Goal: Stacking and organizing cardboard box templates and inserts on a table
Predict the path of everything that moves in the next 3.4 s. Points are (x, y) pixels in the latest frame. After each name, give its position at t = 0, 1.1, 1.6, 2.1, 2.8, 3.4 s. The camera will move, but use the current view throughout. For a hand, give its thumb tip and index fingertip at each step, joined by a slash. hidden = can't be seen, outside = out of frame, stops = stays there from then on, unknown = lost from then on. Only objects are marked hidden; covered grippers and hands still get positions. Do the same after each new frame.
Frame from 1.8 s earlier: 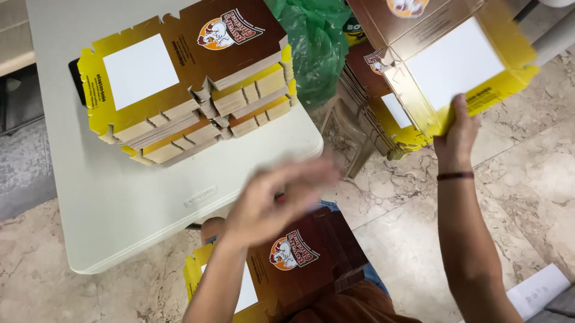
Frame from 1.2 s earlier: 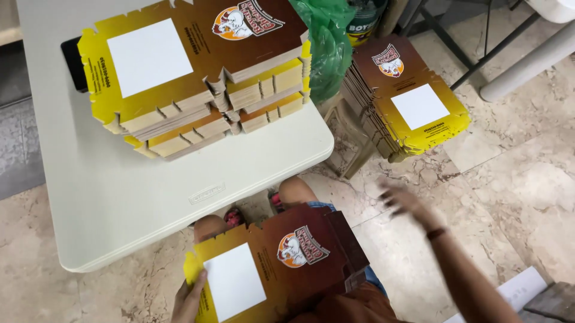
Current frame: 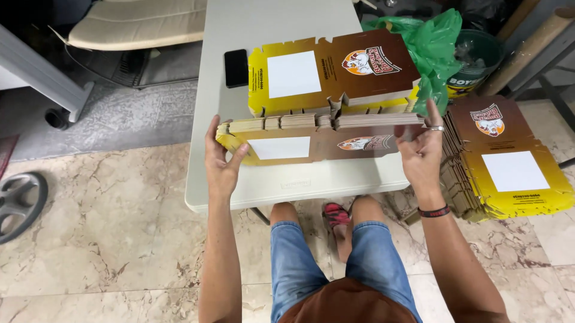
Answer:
bundle of yellow and brown box templates: (319, 139) (315, 134) (332, 110) (339, 64) (332, 59) (329, 62)
left hand: (249, 147)/(215, 119) (245, 153)/(225, 135) (247, 139)/(238, 115) (263, 76)/(264, 69) (278, 117)/(262, 91) (271, 115)/(266, 109)
right hand: (398, 138)/(429, 101) (408, 132)/(407, 120) (443, 81)/(443, 62) (411, 34)/(416, 27) (416, 61)/(441, 90) (402, 75)/(429, 99)

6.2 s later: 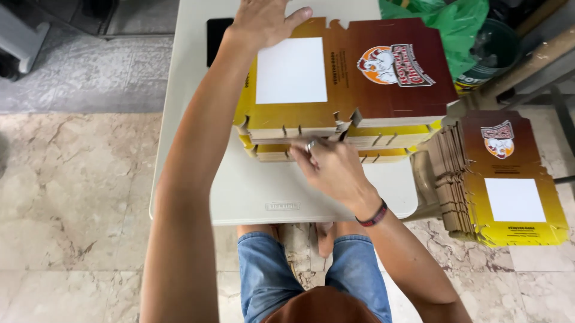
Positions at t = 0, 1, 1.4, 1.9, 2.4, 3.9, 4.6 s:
small cardboard scrap: hidden (342, 118) (344, 113) (347, 114) (477, 96) hidden hidden
left hand: (309, 12)/(289, 4) (321, 115)/(307, 123) (321, 112)/(300, 123) (322, 115)/(313, 122) (319, 126)/(319, 118) (320, 112)/(292, 106) (317, 112)/(291, 105)
right hand: (291, 149)/(296, 150) (341, 125)/(346, 114) (345, 117)/(346, 118) (350, 102)/(345, 108) (496, 86)/(488, 95) (341, 108)/(338, 113) (344, 110)/(342, 122)

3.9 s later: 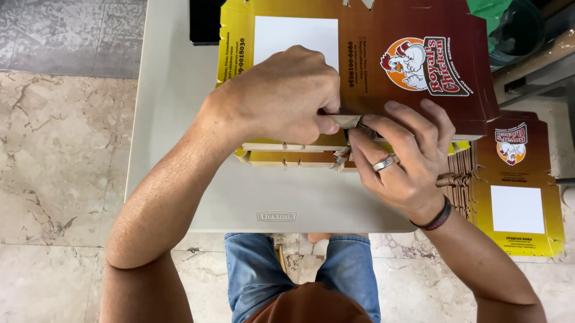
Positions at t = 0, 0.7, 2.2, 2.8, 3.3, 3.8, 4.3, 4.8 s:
second bundle of yellow and brown box templates: hidden hidden hidden hidden hidden (529, 194) (509, 184) (507, 181)
left hand: (328, 125)/(294, 118) (324, 125)/(293, 119) (333, 145)/(335, 117) (249, 142)/(215, 89) (244, 144)/(223, 100) (252, 206)/(248, 193) (267, 206)/(268, 192) (257, 202)/(257, 188)

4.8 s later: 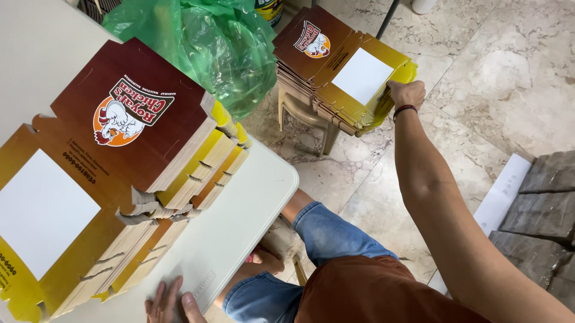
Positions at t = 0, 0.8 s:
right hand: (387, 82)/(404, 88) (401, 69)/(400, 81)

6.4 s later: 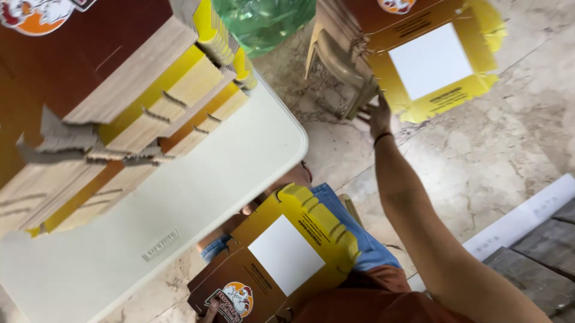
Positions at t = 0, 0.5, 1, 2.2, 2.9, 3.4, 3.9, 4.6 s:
second bundle of yellow and brown box templates: hidden hidden hidden (273, 267) (273, 294) (264, 322) (258, 321) outside
beige plastic stool: (341, 76) (340, 81) (359, 134) stops
tall pile of creased box templates: (413, 40) (414, 55) (425, 108) stops
right hand: (371, 100)/(380, 94) (376, 105)/(372, 98) (370, 152)/(372, 154) (480, 160)/(472, 167) (248, 262)/(257, 236) (237, 276)/(275, 255) (241, 317)/(247, 289) outside

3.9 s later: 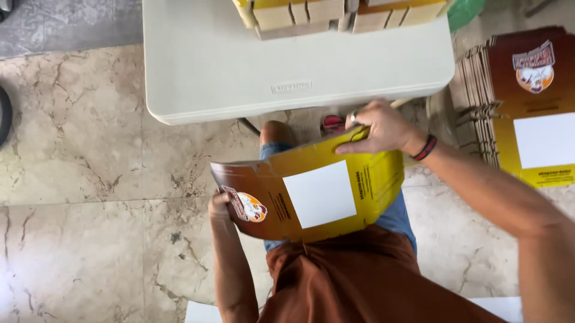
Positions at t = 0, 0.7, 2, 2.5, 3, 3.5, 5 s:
second bundle of yellow and brown box templates: (304, 196) (329, 198) (320, 202) (329, 207) stops
left hand: (237, 195)/(236, 184) (311, 134)/(304, 137) (272, 162)/(279, 183) (264, 182)/(273, 197) (262, 185)/(270, 200) stops
right hand: (338, 153)/(351, 139) (328, 164)/(364, 148) (368, 163)/(358, 143) (376, 202)/(366, 194) (370, 191)/(356, 180) (371, 207)/(357, 174) (366, 189)/(349, 177)

